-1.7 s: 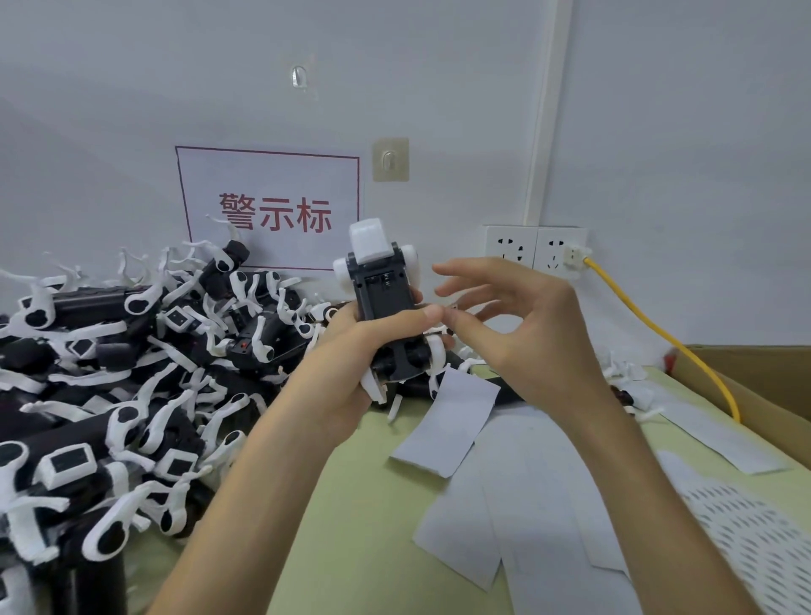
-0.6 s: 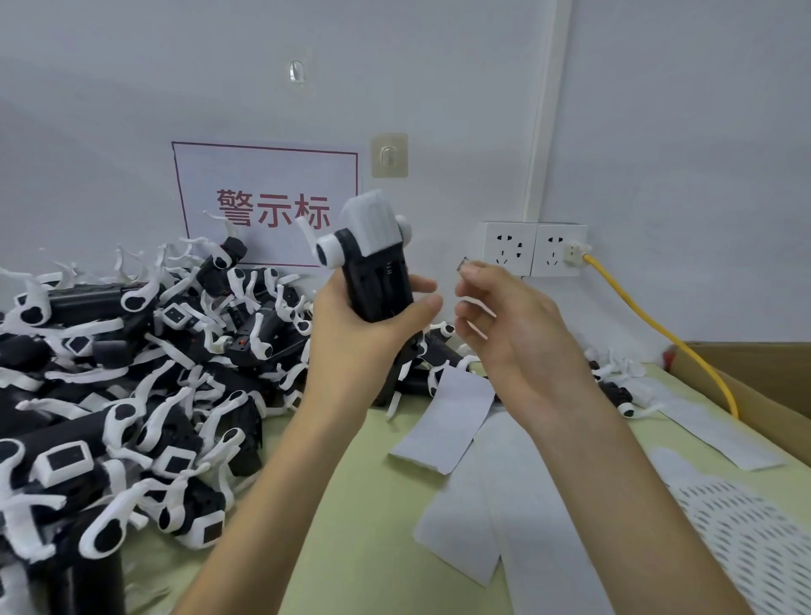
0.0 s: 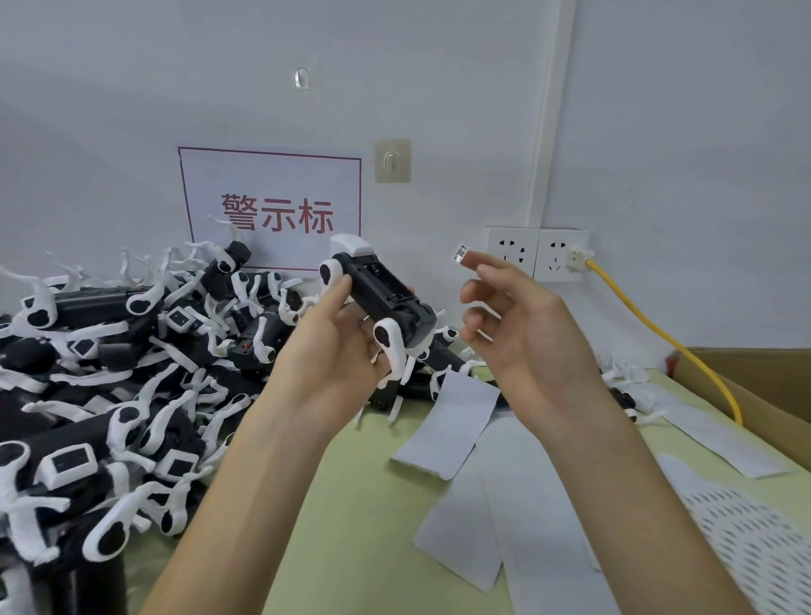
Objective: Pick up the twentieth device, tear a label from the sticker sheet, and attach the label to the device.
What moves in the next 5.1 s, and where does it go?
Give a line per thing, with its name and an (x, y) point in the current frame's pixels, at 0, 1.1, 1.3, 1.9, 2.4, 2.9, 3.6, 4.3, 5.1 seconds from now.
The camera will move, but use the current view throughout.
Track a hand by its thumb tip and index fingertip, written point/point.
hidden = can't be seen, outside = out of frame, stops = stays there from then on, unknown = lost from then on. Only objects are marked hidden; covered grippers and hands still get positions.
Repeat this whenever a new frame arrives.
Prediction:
black and white robot dog toy: (383, 298) (359, 260) (364, 259) (364, 257) (366, 256) (367, 254) (362, 256) stops
tiny white printed label: (460, 254) (385, 269) (388, 265) (389, 263) (390, 260) (392, 260) (389, 263) stops
left hand: (353, 277)/(398, 288) (373, 259)/(393, 267) (376, 261)/(392, 266) (391, 266)/(413, 274) (393, 265)/(422, 277) (393, 263)/(416, 282) (395, 264)/(405, 292) (384, 264)/(378, 277) (388, 266)/(387, 301)
right hand: (472, 270)/(460, 260) (405, 310)/(380, 274) (407, 309)/(383, 271) (407, 306)/(383, 268) (409, 304)/(383, 264) (406, 309)/(384, 268) (405, 310)/(379, 271) stops

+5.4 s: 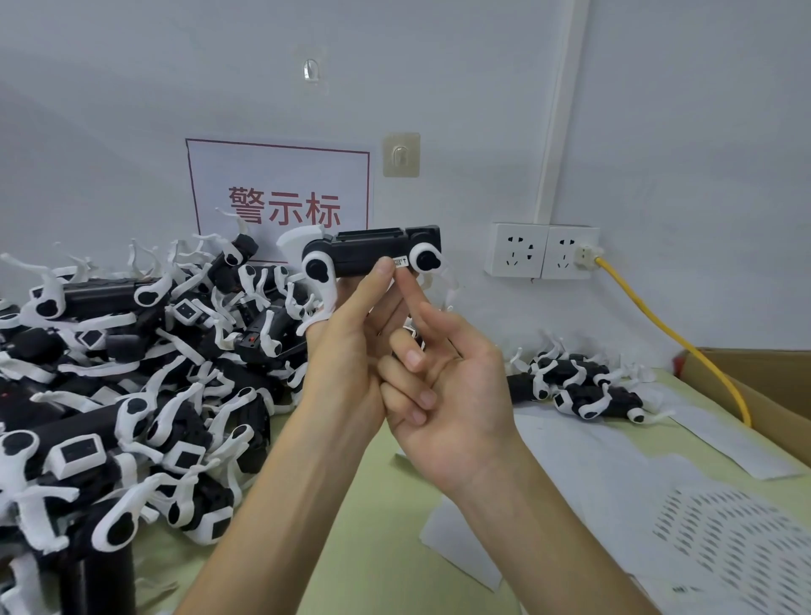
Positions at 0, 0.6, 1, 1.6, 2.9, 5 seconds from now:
black and white robot dog toy: (370, 251) (371, 253) (364, 257) (347, 255) (397, 256) hidden
tiny white printed label: (400, 262) (400, 264) (393, 265) (372, 259) (416, 273) hidden
left hand: (400, 261)/(396, 295) (398, 268)/(397, 294) (388, 267)/(387, 287) (365, 263)/(382, 272) (419, 276)/(422, 271) (288, 343)/(243, 327)
right hand: (413, 309)/(388, 272) (414, 309)/(389, 272) (413, 310)/(381, 277) (412, 323)/(382, 295) (457, 269)/(450, 254) (796, 299)/(790, 263)

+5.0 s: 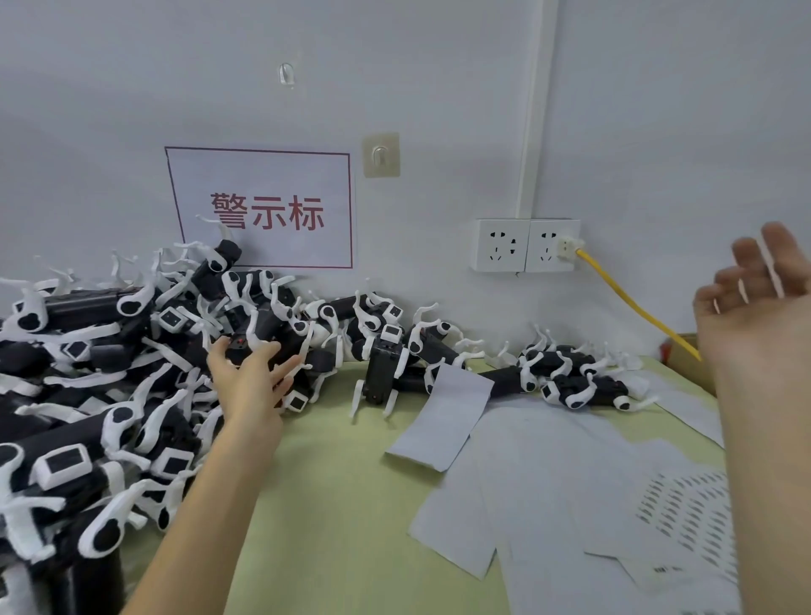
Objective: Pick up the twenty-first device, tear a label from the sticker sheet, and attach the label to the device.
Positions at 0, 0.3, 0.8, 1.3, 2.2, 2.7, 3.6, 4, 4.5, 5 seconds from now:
black and white robot dog toy: (250, 345) (265, 329) (286, 319) (393, 295) (420, 263) (387, 270) (343, 286) (327, 291) (358, 301) (396, 303)
small white sticker sheet: (441, 417) (441, 417) (441, 417) (441, 417) (441, 417) (441, 417) (421, 314) (402, 310) (422, 340) (431, 369)
left hand: (274, 346)/(229, 332) (286, 339)/(281, 335) (282, 292)/(303, 302) (345, 282)/(361, 304) (410, 269)/(441, 275) (378, 261)/(409, 284) unknown
right hand: (761, 284)/(754, 248) (714, 258)/(708, 228) (603, 269)/(596, 242) (404, 296)/(410, 285) (427, 285)/(439, 238) (455, 280)/(435, 272) (457, 331)/(454, 309) (463, 314)/(440, 305) (412, 323)/(413, 299) (423, 321)/(431, 325)

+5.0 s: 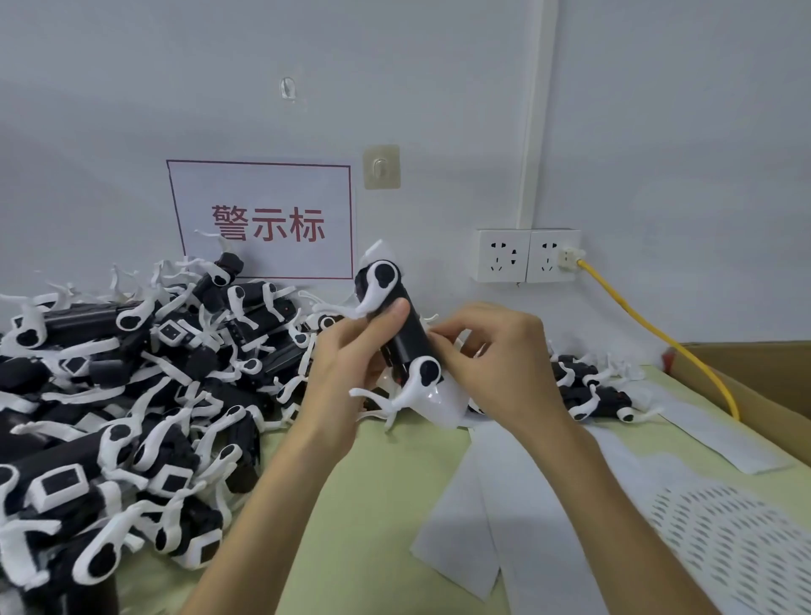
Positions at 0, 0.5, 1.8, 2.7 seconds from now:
black and white robot dog toy: (398, 327) (393, 331) (357, 356) (368, 330)
small white sticker sheet: (433, 387) (434, 384) (435, 444) (435, 444)
left hand: (403, 306)/(420, 329) (393, 303)/(405, 335) (354, 323)/(372, 351) (359, 300)/(400, 319)
right hand: (425, 335)/(432, 340) (440, 334)/(438, 349) (437, 330)/(438, 286) (432, 321)/(429, 322)

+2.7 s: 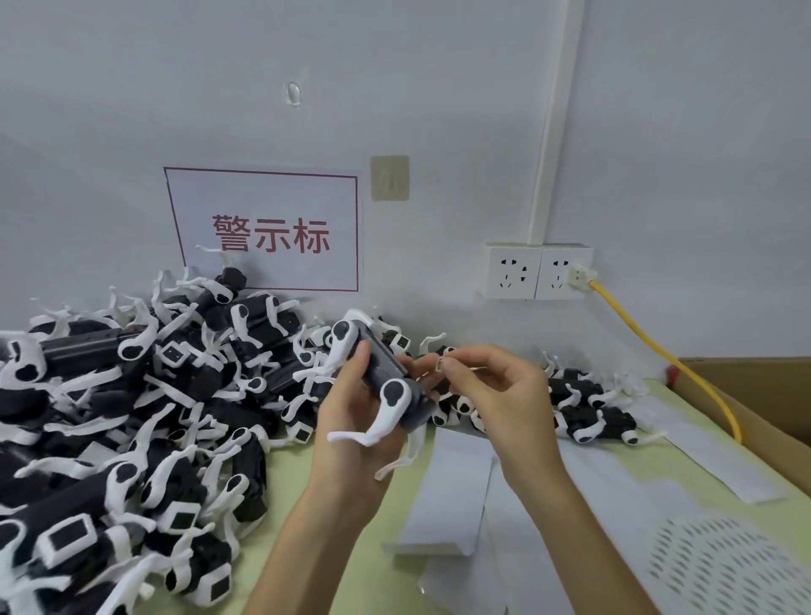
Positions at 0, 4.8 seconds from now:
black and white robot dog toy: (380, 374) (331, 340)
left hand: (371, 343)/(413, 363) (356, 342)/(375, 349)
right hand: (445, 362)/(442, 363) (426, 387)/(406, 373)

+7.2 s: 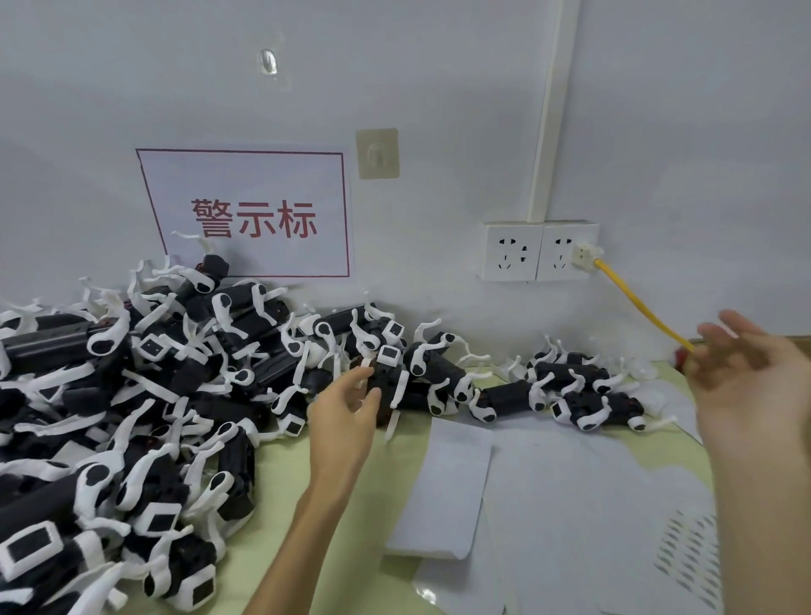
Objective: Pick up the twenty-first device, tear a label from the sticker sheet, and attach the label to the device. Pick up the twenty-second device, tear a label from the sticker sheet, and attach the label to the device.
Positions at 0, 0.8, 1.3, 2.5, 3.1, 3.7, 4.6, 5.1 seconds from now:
black and white robot dog toy: (379, 375) (385, 332) (377, 328) (408, 356) (302, 363) (336, 402) (360, 376) (382, 393)
small white sticker sheet: (442, 489) (442, 489) (442, 489) (442, 489) (421, 490) (432, 414) (413, 418) (415, 432)

